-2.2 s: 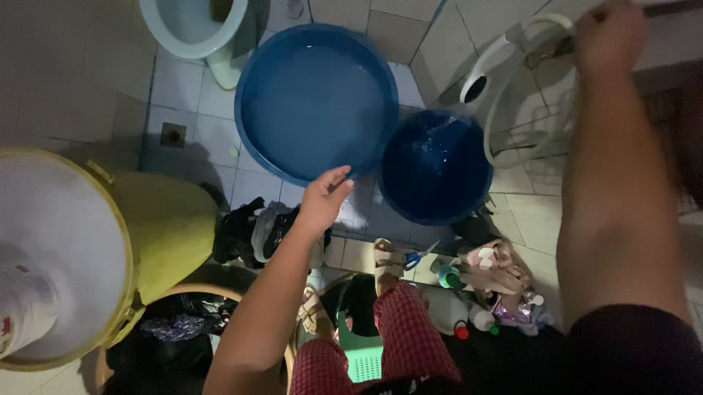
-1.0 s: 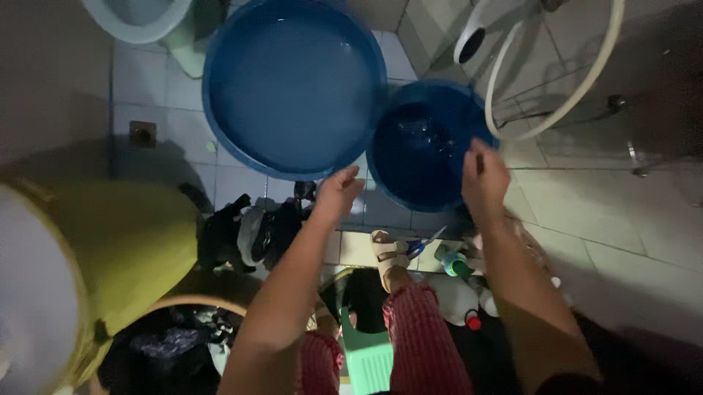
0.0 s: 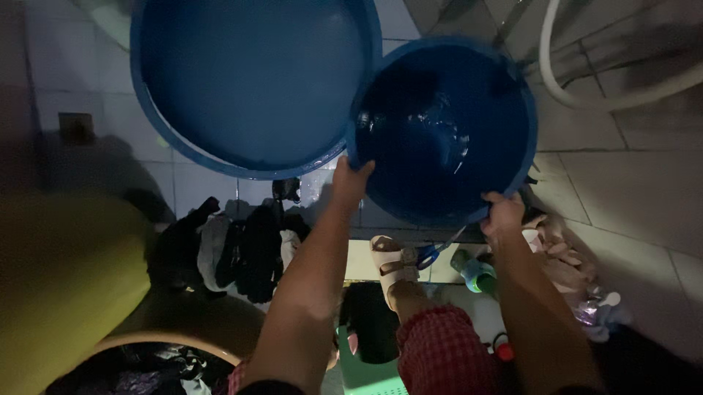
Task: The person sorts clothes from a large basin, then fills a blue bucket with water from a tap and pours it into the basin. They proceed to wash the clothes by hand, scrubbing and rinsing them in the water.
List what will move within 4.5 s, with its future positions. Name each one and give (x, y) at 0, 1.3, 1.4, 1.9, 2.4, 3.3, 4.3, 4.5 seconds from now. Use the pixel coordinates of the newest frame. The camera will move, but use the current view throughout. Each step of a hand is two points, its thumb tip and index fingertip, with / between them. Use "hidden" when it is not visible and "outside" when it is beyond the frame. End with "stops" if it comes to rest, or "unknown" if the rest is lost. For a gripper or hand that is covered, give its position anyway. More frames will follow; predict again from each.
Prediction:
blue plastic bucket: (442, 132) (213, 302) (199, 326) outside outside outside outside outside
left hand: (372, 163)/(360, 160) (198, 385)/(222, 360) outside/(225, 379) outside outside outside outside outside
right hand: (484, 191)/(492, 178) (322, 299)/(312, 278) (292, 320)/(282, 298) outside outside outside outside outside

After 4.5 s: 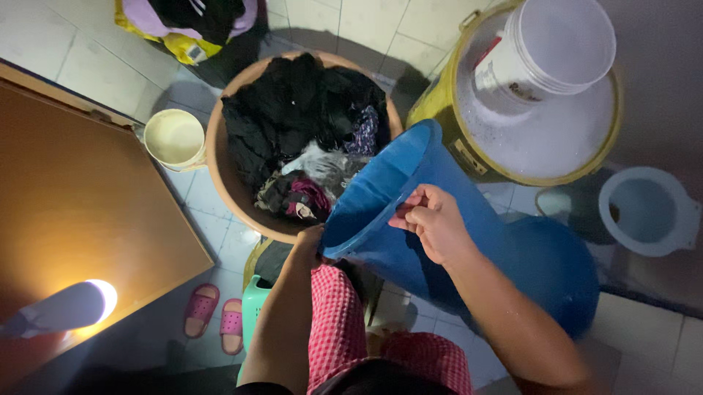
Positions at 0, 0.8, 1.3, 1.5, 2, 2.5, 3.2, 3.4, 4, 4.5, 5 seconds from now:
blue plastic bucket: (411, 213) (447, 201) (447, 187) (448, 189) (484, 221) (540, 290) (523, 386) outside outside outside outside
left hand: (328, 228)/(336, 228) (343, 222)/(347, 229) (338, 225)/(349, 233) (340, 225)/(352, 233) (355, 255)/(364, 239) (412, 233)/(417, 236) (495, 326)/(494, 306) (497, 344)/(495, 323) (494, 347)/(490, 337) (509, 369)/(503, 360) (544, 388)/(536, 377)
right hand: (410, 215)/(410, 201) (382, 202)/(379, 189) (341, 197)/(329, 178) (335, 202)/(326, 183) (422, 229)/(420, 189) (600, 306)/(599, 296) outside outside outside outside outside

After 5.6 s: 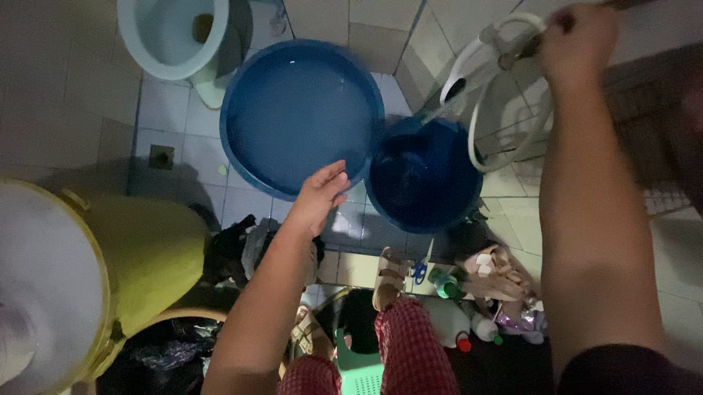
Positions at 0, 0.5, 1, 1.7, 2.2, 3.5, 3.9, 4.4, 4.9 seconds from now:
metal tap handle: (556, 27) (541, 44) (551, 26) (535, 48) (535, 48) hidden hidden hidden hidden
left hand: (344, 175)/(344, 165) (344, 156)/(342, 145) (345, 128)/(341, 113) (336, 157)/(333, 140) (265, 185)/(272, 162) outside outside outside outside
right hand: (557, 28)/(552, 19) (548, 36)/(541, 47) (552, 42)/(549, 21) (476, 92)/(480, 64) (384, 139)/(375, 113) outside outside outside outside

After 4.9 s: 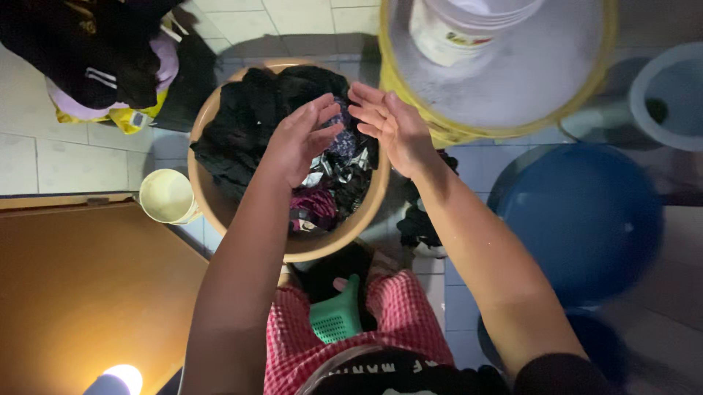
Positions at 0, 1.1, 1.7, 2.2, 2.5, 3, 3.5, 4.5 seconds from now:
light blue garment: (314, 173) (314, 173) (314, 173) (314, 173) (314, 173) (319, 207) (303, 150) (276, 95)
khaki garment with black lettering: hidden hidden hidden (276, 206) (276, 206) (276, 206) (280, 203) (288, 196)
magenta garment: (313, 205) (300, 195) (292, 185) (302, 217) (305, 235) (295, 225) stops
left hand: (311, 105)/(327, 97) (300, 193)/(291, 177) (297, 195)/(286, 179) (310, 219)/(301, 208) (311, 231)/(307, 221) (303, 250)/(304, 239) (288, 213)/(271, 188) (294, 226)/(286, 211)
right hand: (393, 94)/(360, 88) (304, 217)/(305, 188) (301, 206)/(292, 185) (320, 225)/(311, 211) (323, 223)/(315, 211) (322, 205)/(309, 197) (306, 163)/(306, 148) (313, 226)/(309, 194)

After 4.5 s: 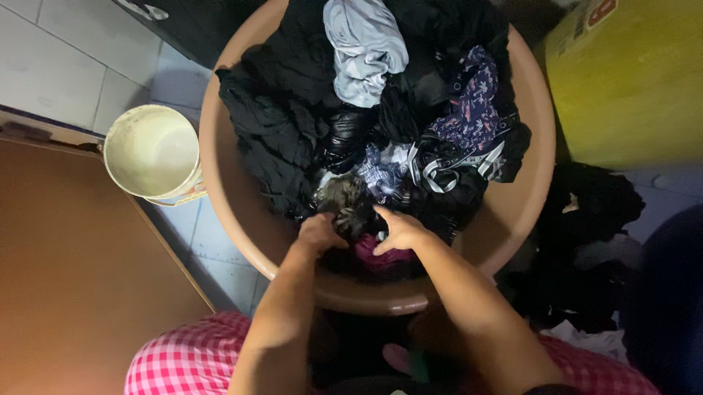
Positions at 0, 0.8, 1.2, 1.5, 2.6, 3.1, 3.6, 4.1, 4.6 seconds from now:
khaki garment with black lettering: (341, 201) (317, 101) (329, 99) stops
magenta garment: (381, 252) (369, 245) (371, 246) (379, 229) (386, 134) (379, 144) (384, 167) (380, 151) (407, 177)
small pale pink garment: (375, 257) (375, 257) (375, 257) (382, 250) (380, 197) (378, 192) (374, 211) (373, 189) (375, 200)
left hand: (345, 248)/(332, 222) (310, 106)/(290, 70) (342, 223)/(337, 186) (359, 261)/(331, 208) (374, 201)/(372, 173) (369, 188)/(370, 166) (376, 224)/(364, 189) (369, 192)/(356, 163) (358, 196)/(367, 175)
right hand: (377, 255)/(376, 204) (388, 263)/(377, 216) (387, 252)/(378, 230) (399, 228)/(391, 212) (382, 188)/(381, 160) (378, 178)/(376, 150) (383, 214)/(375, 186) (379, 186)/(367, 153) (400, 187)/(395, 175)

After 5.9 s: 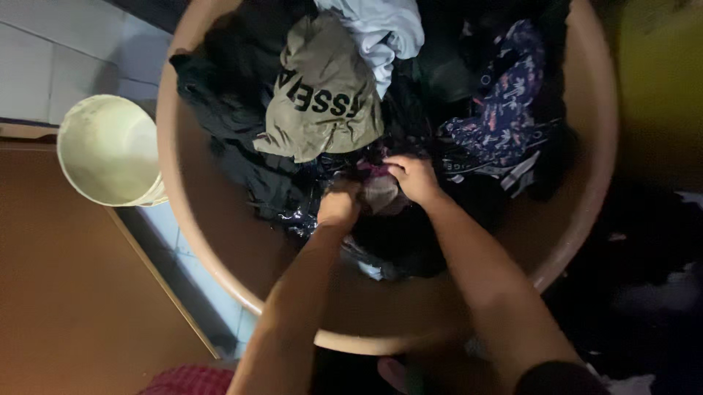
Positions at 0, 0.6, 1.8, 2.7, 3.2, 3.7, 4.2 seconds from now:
magenta garment: (379, 172) (381, 163) (418, 188) (403, 162) (389, 165) (399, 176) (395, 153)
small pale pink garment: (379, 194) (353, 188) (336, 191) (346, 190) (372, 181) (339, 193) (343, 186)
left hand: (356, 200)/(359, 183) (356, 212)/(352, 179) (338, 192)/(335, 175) (363, 209)/(357, 184) (348, 182)/(349, 181) (328, 186)/(330, 170) (363, 203)/(362, 180)
right hand: (388, 168)/(385, 158) (402, 182)/(397, 153) (424, 188)/(419, 166) (380, 199)/(372, 175) (386, 155)/(387, 149) (415, 162)/(401, 157) (376, 190)/(370, 163)

